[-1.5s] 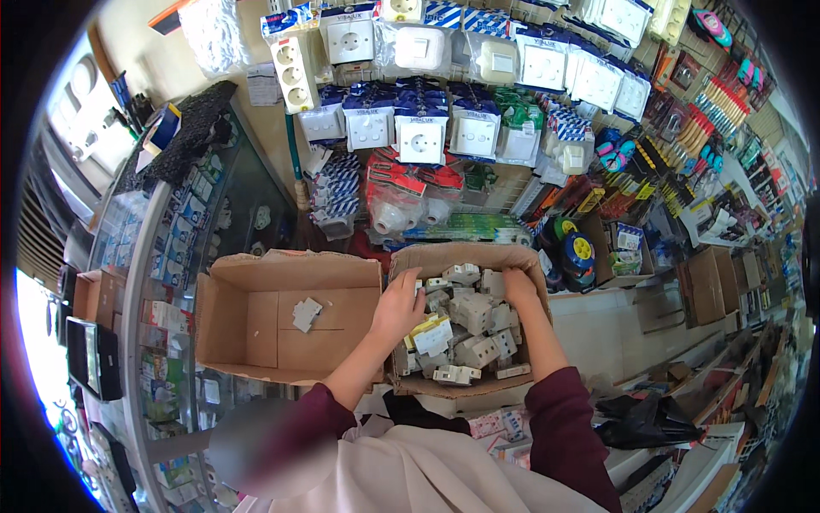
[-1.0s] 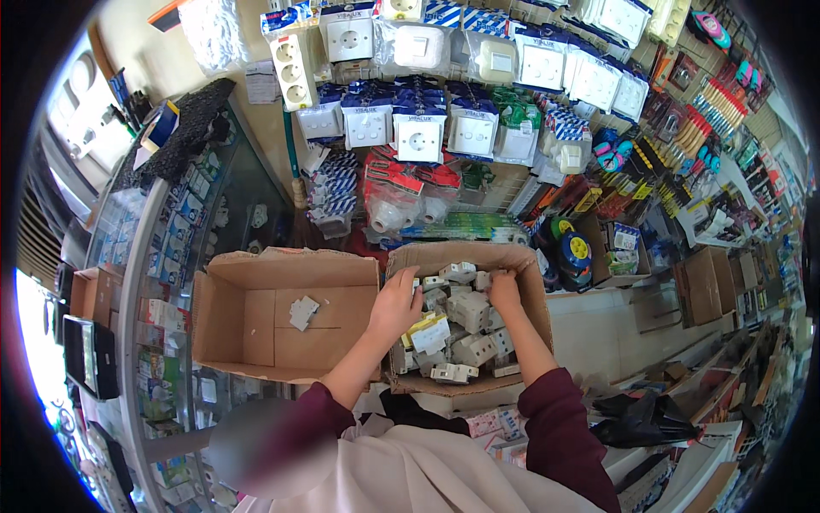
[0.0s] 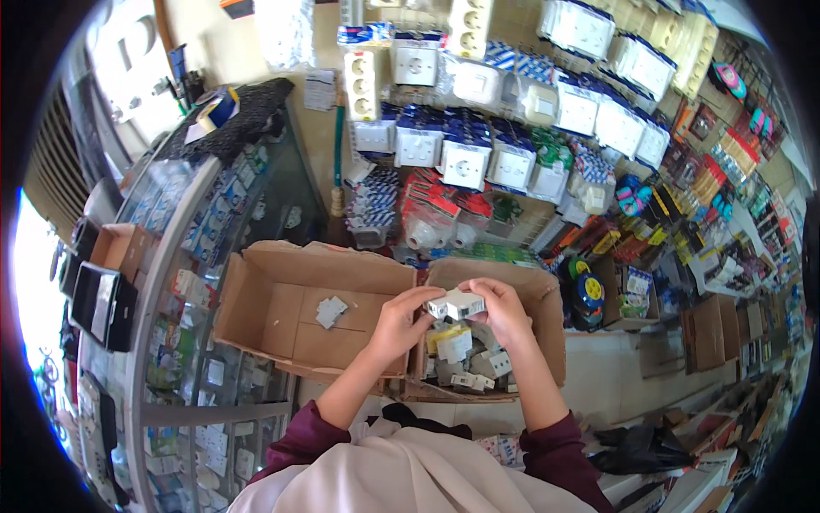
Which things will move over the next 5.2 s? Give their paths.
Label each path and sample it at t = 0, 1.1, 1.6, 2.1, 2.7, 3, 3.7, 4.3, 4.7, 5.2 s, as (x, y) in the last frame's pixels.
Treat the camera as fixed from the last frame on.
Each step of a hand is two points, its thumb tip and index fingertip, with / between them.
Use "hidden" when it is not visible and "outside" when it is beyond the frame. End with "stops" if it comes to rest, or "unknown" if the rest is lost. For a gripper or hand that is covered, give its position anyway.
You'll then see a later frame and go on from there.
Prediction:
white circuit breaker: (456, 305) (147, 468) hidden hidden hidden (99, 470) (98, 470) (97, 470) (97, 469) hidden
left hand: (436, 318)/(439, 294) (148, 447)/(151, 422) unknown
right hand: (474, 284)/(463, 285) (147, 442)/(128, 455) unknown

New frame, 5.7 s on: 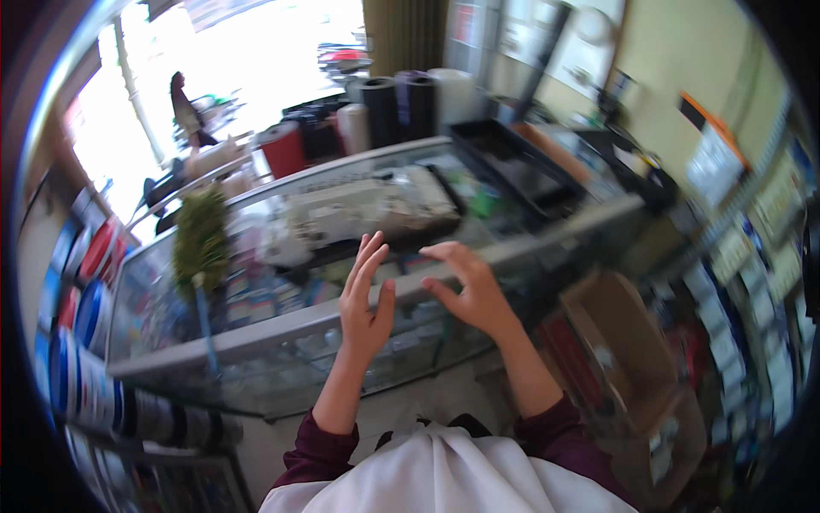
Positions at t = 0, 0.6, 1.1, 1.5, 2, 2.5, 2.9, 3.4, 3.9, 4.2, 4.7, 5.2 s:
white circuit breaker: hidden hidden hidden hidden hidden hidden hidden (658, 423) (674, 422) (648, 388) (516, 384) (410, 320)
white breaker with yellow label: hidden (648, 442) (648, 442) (638, 445) (648, 442) (674, 423) (665, 419) hidden hidden hidden hidden hidden
left hand: (392, 281)/(385, 245) (623, 405)/(636, 396) (663, 444)/(671, 431) (632, 449)/(642, 431) (640, 449)/(649, 432) (669, 426)/(677, 411) (656, 416)/(665, 408) (669, 422)/(677, 407) (676, 421)/(673, 397) (665, 406)/(657, 367) (521, 403)/(531, 366) (347, 329)/(346, 307)
right hand: (431, 278)/(434, 248) (645, 431)/(649, 423) (662, 472)/(670, 464) (643, 464)/(660, 446) (656, 478)/(665, 463) (660, 477)/(674, 466) (659, 455)/(674, 440) (646, 445)/(646, 443) (683, 437)/(690, 438) (654, 416)/(664, 409) (546, 391)/(543, 377) (426, 324)/(414, 306)

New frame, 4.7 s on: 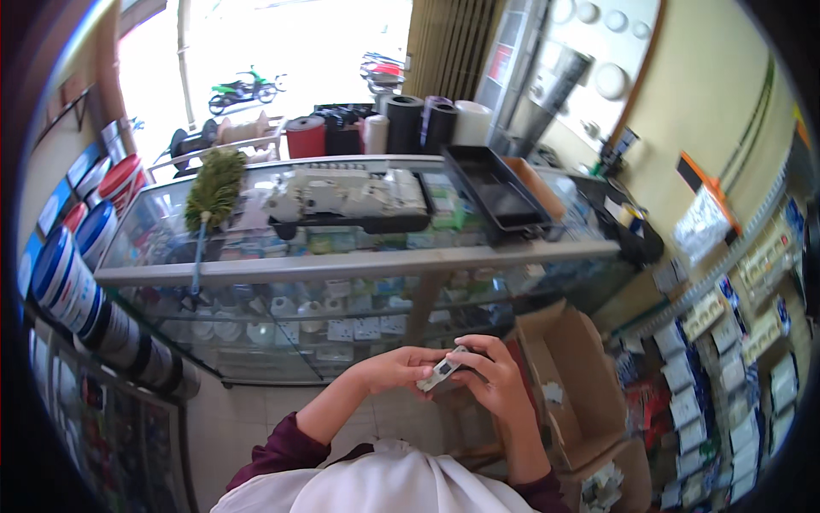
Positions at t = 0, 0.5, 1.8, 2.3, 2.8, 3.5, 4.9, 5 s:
white circuit breaker: (442, 369) (353, 282) (328, 210) (321, 208) (325, 206) stops
left hand: (432, 371)/(457, 353) (307, 275)/(313, 261) (289, 205)/(289, 190) (288, 208)/(288, 191) (287, 212)/(287, 187) (255, 214)/(273, 212) (522, 386)/(540, 357) (551, 422)/(572, 399)
right hand: (461, 371)/(456, 352) (367, 280)/(360, 261) (335, 209)/(334, 191) (330, 214)/(325, 180) (334, 212)/(328, 179) (388, 242)/(396, 237) (547, 468)/(557, 454) (566, 496)/(575, 485)

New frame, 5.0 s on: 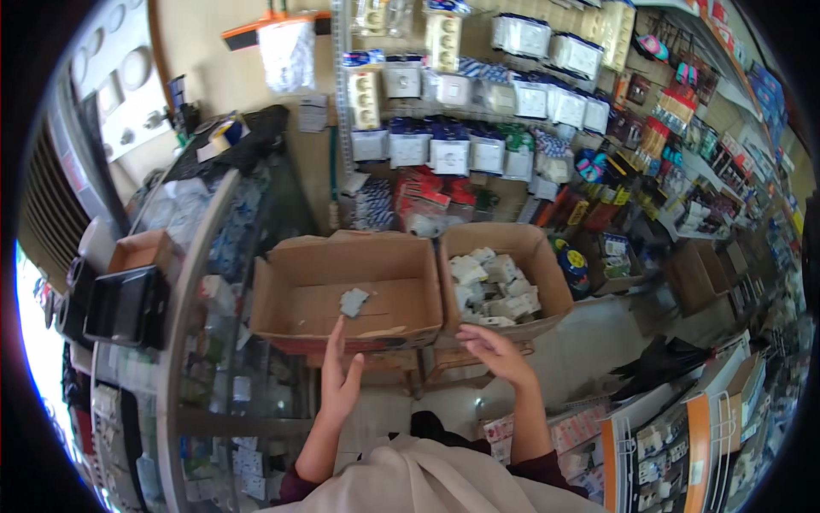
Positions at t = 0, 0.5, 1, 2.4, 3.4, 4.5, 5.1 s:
white circuit breaker: hidden hidden (480, 264) (460, 275) (196, 436) (130, 481) (131, 481)
left hand: (358, 359)/(341, 324) (467, 284)/(466, 261) (482, 273)/(480, 254) (472, 295)/(444, 270) (207, 466)/(185, 438) (151, 511)/(140, 507) outside
right hand: (468, 350)/(461, 332) (525, 291)/(527, 273) (513, 298)/(506, 270) (480, 261)/(473, 259) (198, 438)/(171, 431) (132, 480)/(115, 473) (109, 444)/(96, 430)

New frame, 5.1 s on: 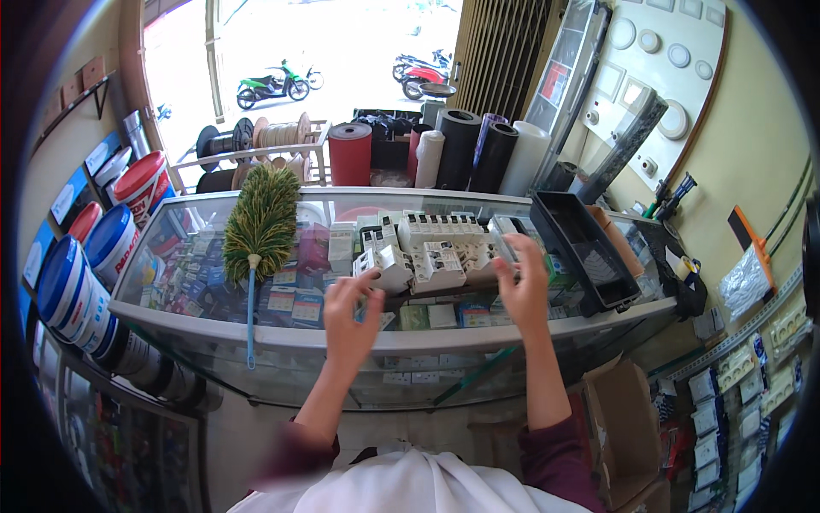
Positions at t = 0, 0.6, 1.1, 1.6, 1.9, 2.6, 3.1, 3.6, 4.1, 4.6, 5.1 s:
white circuit breaker: (436, 255) (436, 255) (441, 259) (468, 272) (489, 258) (488, 260) (490, 260) hidden hidden hidden hidden
white circuit breaker: (438, 267) (438, 267) (444, 270) (474, 281) (495, 264) (493, 267) (495, 266) hidden hidden hidden hidden
white circuit breaker: (441, 280) (441, 280) (448, 282) (479, 290) (499, 271) (497, 275) (499, 274) hidden hidden hidden hidden
white circuit breaker: hidden hidden hidden hidden hidden hidden hidden hidden hidden (647, 509) outside
black tray of circuit breakers: (448, 254) (451, 256) (448, 261) (460, 272) (469, 260) (467, 258) stops
left hand: (384, 298)/(379, 277) (343, 264)/(364, 269) (345, 275)/(368, 282) (395, 322)/(398, 315) (450, 333)/(433, 310) (442, 327)/(423, 293) (440, 322)/(422, 297) (464, 344)/(436, 315) (594, 446)/(606, 434) (638, 504)/(647, 499) outside
right hand: (496, 263)/(507, 245) (453, 293)/(433, 293) (436, 291)/(429, 284) (485, 295)/(458, 298) (505, 277)/(479, 286) (473, 301)/(513, 264) (471, 307)/(512, 264) (543, 375)/(569, 344) (620, 481)/(629, 467) outside outside

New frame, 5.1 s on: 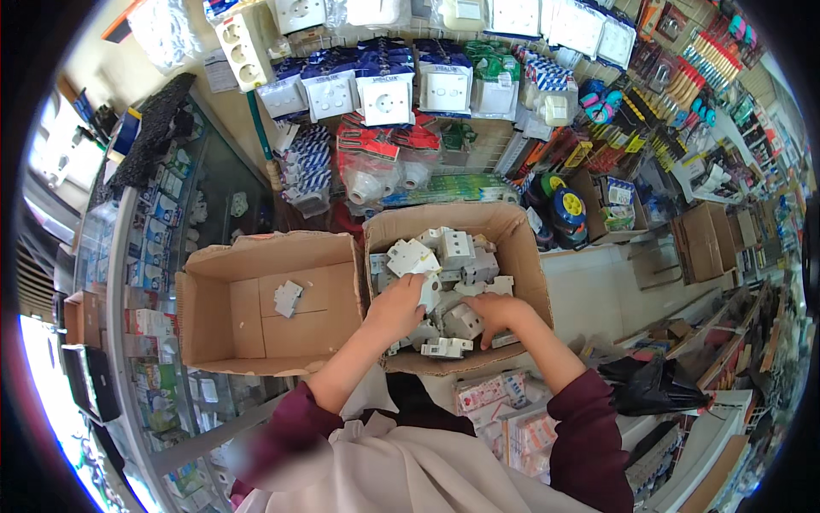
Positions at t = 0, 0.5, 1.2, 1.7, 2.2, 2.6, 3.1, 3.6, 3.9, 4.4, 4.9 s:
white circuit breaker: (427, 291) (426, 293) (428, 297) (216, 406) outside outside outside outside hidden hidden hidden
left hand: (423, 307)/(419, 287) (419, 300)/(410, 289) (397, 290)/(416, 288) (227, 411)/(206, 387) outside outside outside outside outside outside outside
right hand: (484, 347)/(469, 302) (452, 307)/(443, 275) (449, 311)/(442, 291) (243, 415)/(231, 398) outside outside outside outside outside outside outside

